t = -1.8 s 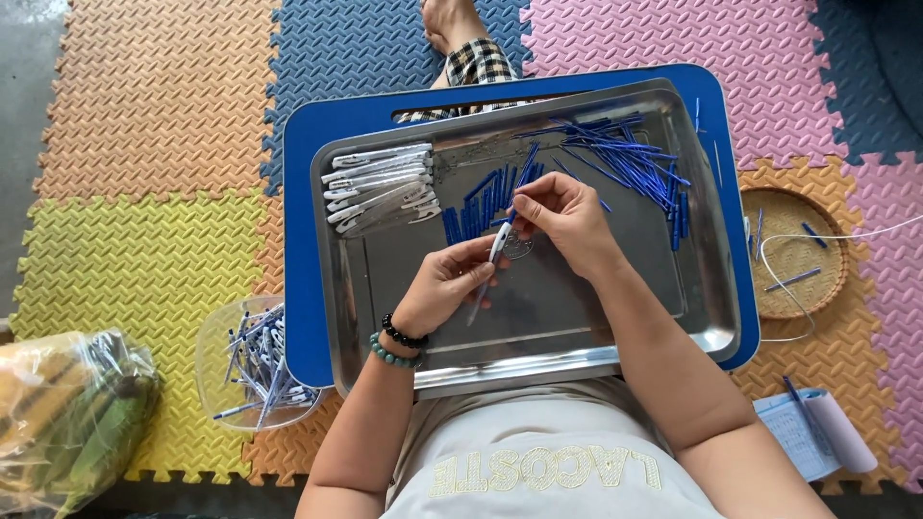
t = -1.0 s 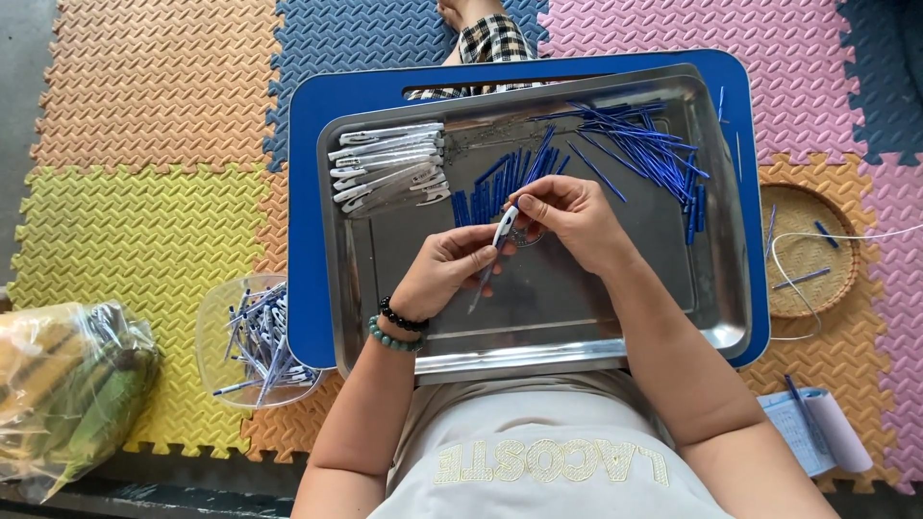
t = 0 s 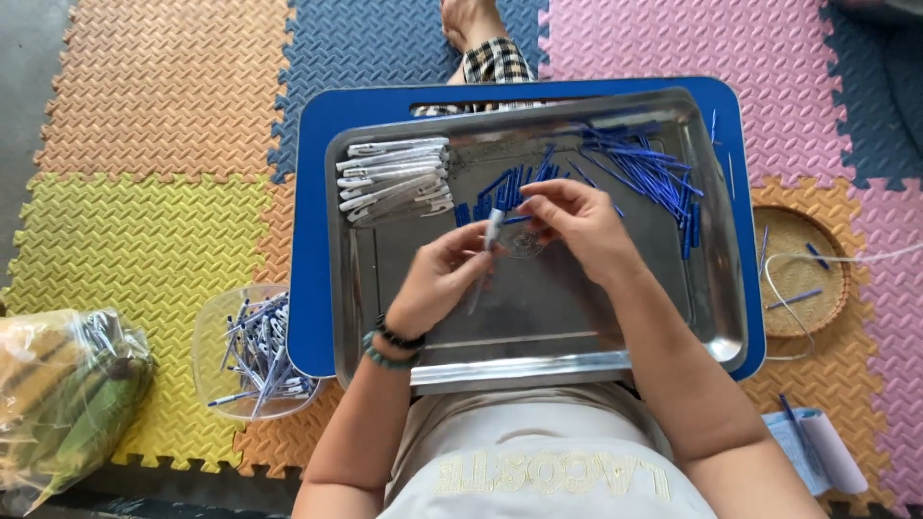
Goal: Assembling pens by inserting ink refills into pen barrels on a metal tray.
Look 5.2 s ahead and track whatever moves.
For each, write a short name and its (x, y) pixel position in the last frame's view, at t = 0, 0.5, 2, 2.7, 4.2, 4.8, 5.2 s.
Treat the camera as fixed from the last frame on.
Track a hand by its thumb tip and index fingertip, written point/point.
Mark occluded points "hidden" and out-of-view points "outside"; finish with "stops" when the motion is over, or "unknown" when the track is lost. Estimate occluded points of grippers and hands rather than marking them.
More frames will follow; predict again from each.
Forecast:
clear pen barrel with white clip: (485, 257) (238, 311) hidden hidden hidden hidden hidden
clear pen barrel with white clip: hidden hidden (489, 258) (495, 269) (510, 281) (488, 256) (490, 267)
left hand: (490, 256)/(493, 224) (239, 322)/(233, 304) (476, 203)/(478, 192) (494, 227)/(490, 220) (510, 253)/(519, 231) (475, 228)/(478, 194) (487, 237)/(493, 211)
right hand: (533, 200)/(526, 190) (522, 141)/(525, 142) (527, 203)/(532, 186) (510, 226)/(505, 220) (559, 184)/(551, 179) (534, 216)/(536, 210) (535, 217)/(531, 211)

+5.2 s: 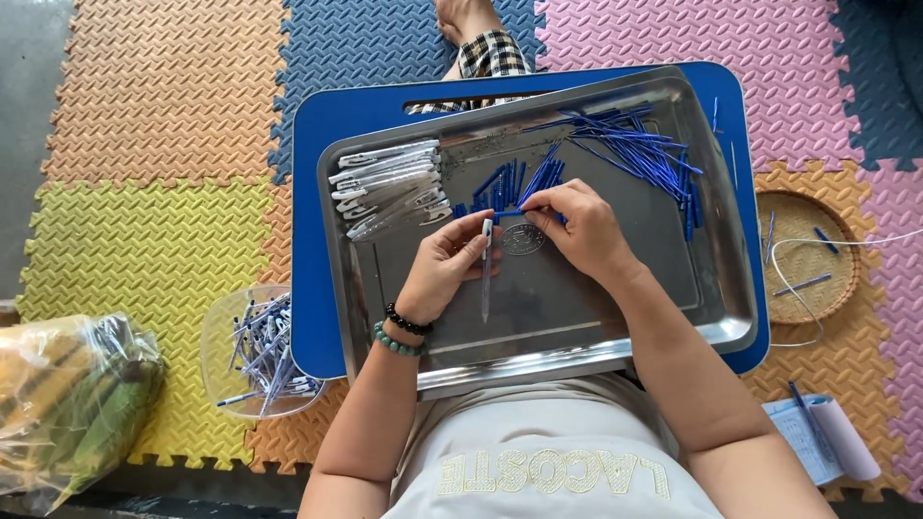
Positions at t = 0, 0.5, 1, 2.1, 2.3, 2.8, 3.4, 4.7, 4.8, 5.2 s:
clear pen barrel with white clip: (486, 267) (486, 272) (499, 281) (489, 274) (490, 275) (433, 261) hidden hidden hidden hidden
left hand: (482, 237)/(487, 210) (486, 243)/(492, 220) (503, 254)/(510, 232) (491, 241)/(499, 232) (493, 240)/(500, 231) (432, 216)/(426, 179) (237, 297)/(213, 280) (492, 246)/(497, 225) stops
right hand: (530, 214)/(525, 208) (534, 208)/(528, 206) (525, 207)/(526, 194) (509, 221)/(509, 221) (508, 221)/(508, 220) (495, 258)/(490, 249) (494, 181)/(498, 175) (542, 166)/(546, 155) (533, 174)/(537, 164) (527, 186)/(533, 175)

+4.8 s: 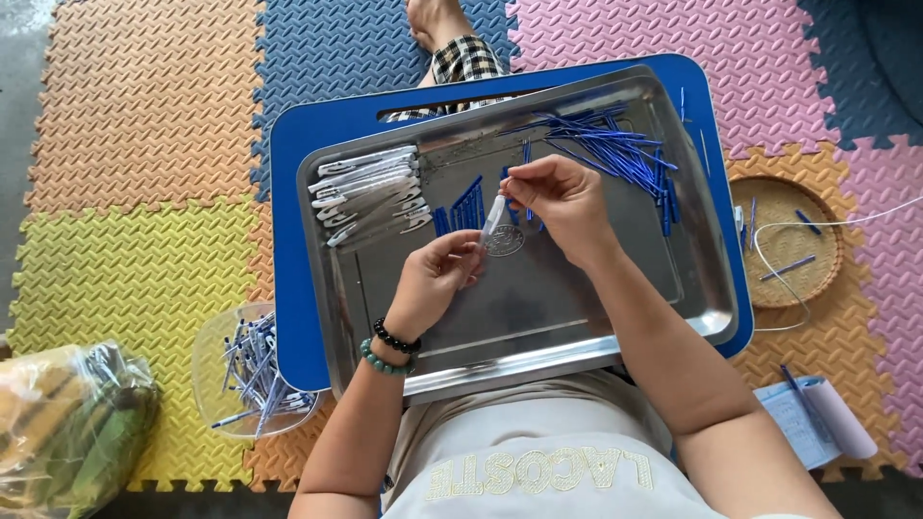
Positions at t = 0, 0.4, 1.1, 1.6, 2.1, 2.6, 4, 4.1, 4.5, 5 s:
clear pen barrel with white clip: (486, 236) (487, 241) (455, 229) (456, 242) (457, 249) (467, 251) (469, 259) (471, 260) stops
bunch of blue ink refills: (617, 151) (617, 151) (607, 148) (568, 188) hidden hidden (580, 170) stops
left hand: (475, 258)/(480, 236) (473, 261)/(479, 238) (452, 246)/(455, 220) (446, 249)/(454, 220) (449, 255)/(461, 225) (455, 257)/(467, 230) (471, 264)/(474, 241) stops
right hand: (509, 184)/(512, 174) (504, 196)/(509, 184) (621, 156)/(618, 139) (545, 159)/(542, 159) (523, 179)/(517, 180) (526, 179)/(512, 183) (507, 186)/(512, 170) (506, 185)/(512, 171) (507, 184)/(507, 176) (499, 199)/(499, 198)

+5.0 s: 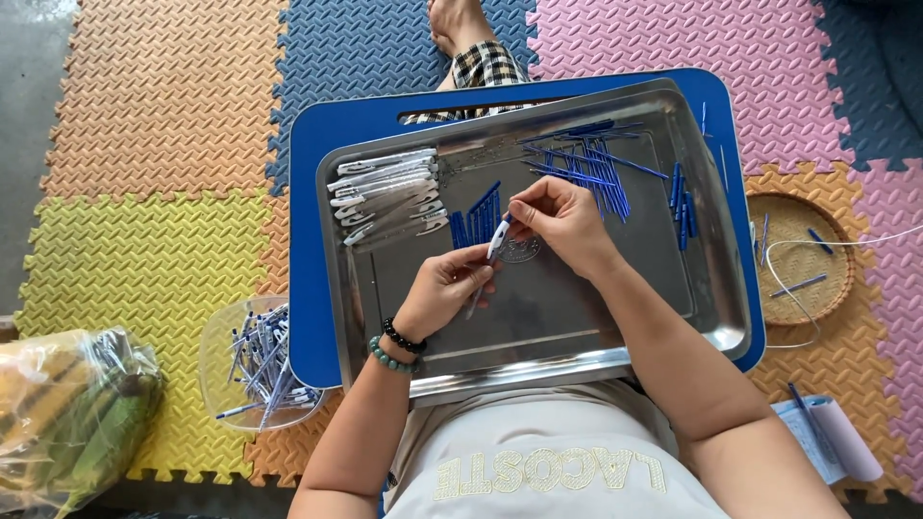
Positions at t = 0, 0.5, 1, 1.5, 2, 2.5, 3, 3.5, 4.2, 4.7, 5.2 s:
clear pen barrel with white clip: (487, 265) (480, 261) (478, 266) (481, 268) (459, 249) (252, 333) hidden hidden hidden hidden hidden
clear pen barrel with white clip: hidden hidden hidden hidden hidden hidden (378, 229) (384, 218) (481, 267) (468, 264) (461, 262)
left hand: (487, 270)/(491, 246) (481, 267)/(484, 249) (483, 270)/(486, 252) (487, 271)/(489, 253) (462, 263)/(465, 241) (253, 340)/(248, 330) (361, 242)/(351, 232) (377, 219)/(362, 199) (489, 244)/(487, 228) (470, 233)/(474, 217) (467, 234)/(468, 210)
right hand: (514, 202)/(515, 200) (511, 207)/(511, 210) (511, 210)/(511, 233) (511, 207)/(522, 241) (510, 211)/(515, 235) (491, 158)/(487, 152) (500, 162)/(505, 155) (516, 171)/(512, 160) (491, 223)/(494, 210) (533, 191)/(525, 184) (580, 176)/(577, 168)

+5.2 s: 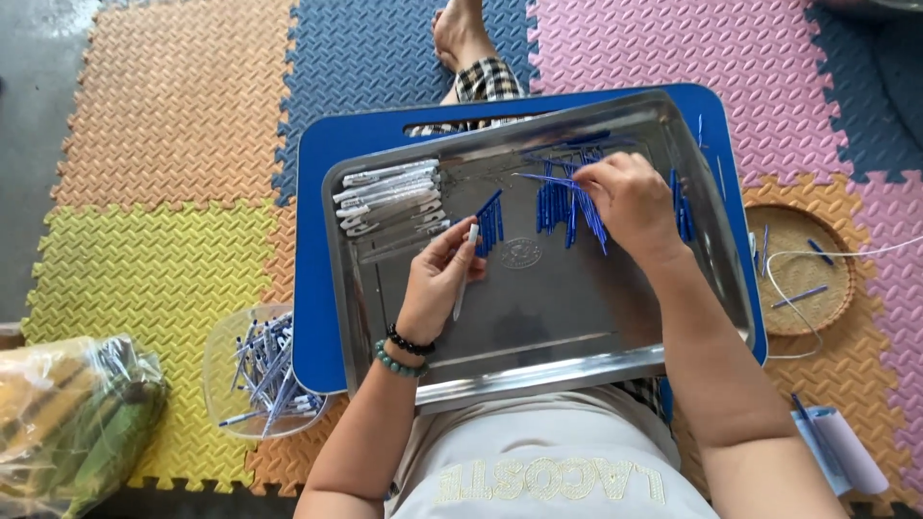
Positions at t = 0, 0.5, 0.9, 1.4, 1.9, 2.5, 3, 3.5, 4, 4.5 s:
clear pen barrel with white clip: (464, 271) (465, 275) (475, 267) (442, 258) (459, 267) (487, 289) (489, 292) stops
thin blue ink refill: (555, 180) (516, 219) (517, 222) hidden hidden hidden hidden hidden hidden hidden
short blue pen tube: hidden hidden hidden hidden (491, 217) (503, 215) (503, 221) (503, 233) (502, 242) (502, 242)
left hand: (471, 244)/(472, 221) (472, 245)/(477, 222) (480, 256)/(485, 235) (425, 232)/(416, 195) (444, 237)/(447, 211) (483, 261)/(489, 243) (490, 266)/(495, 249) stops
right hand: (582, 188)/(579, 180) (545, 205)/(541, 203) (550, 199)/(539, 200) (481, 203)/(472, 205) (498, 215)/(507, 209) (503, 222)/(503, 181) (503, 224)/(505, 191) (507, 218)/(507, 203) (504, 224)/(509, 218) (507, 223)/(509, 217)

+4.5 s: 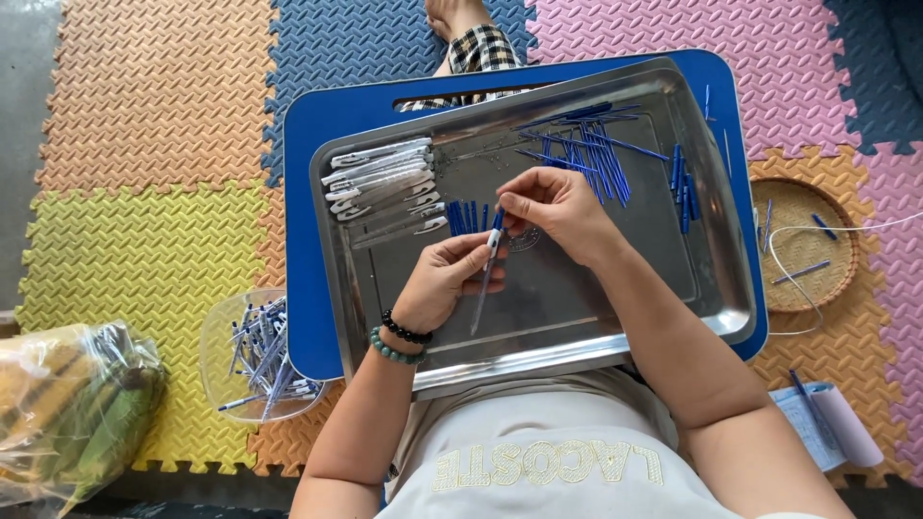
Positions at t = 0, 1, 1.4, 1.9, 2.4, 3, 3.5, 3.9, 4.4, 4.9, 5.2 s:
clear pen barrel with white clip: (486, 278) (480, 277) (483, 280) (481, 281) (481, 279) (298, 270) hidden hidden hidden hidden hidden
clear pen barrel with white clip: (399, 235) (399, 235) (399, 235) (399, 235) (399, 235) (399, 235) (399, 235) (409, 234) (492, 253) (486, 253) (483, 253)
left hand: (485, 248)/(495, 233) (478, 244)/(488, 231) (480, 244)/(492, 231) (479, 243)/(492, 233) (481, 242)/(492, 231) (279, 239)/(249, 199) (283, 248)/(280, 233) (415, 239)/(415, 229) (490, 250)/(491, 227) (488, 250)/(490, 225) (486, 249)/(484, 221)
right hand: (503, 199)/(505, 193) (489, 220)/(494, 219) (490, 224)/(496, 221) (497, 217)/(499, 227) (495, 213)/(497, 222) (488, 172)/(492, 171) (473, 184)/(481, 181) (532, 195)/(526, 185) (503, 197)/(505, 186) (507, 212)/(498, 208) (632, 148)/(632, 137)

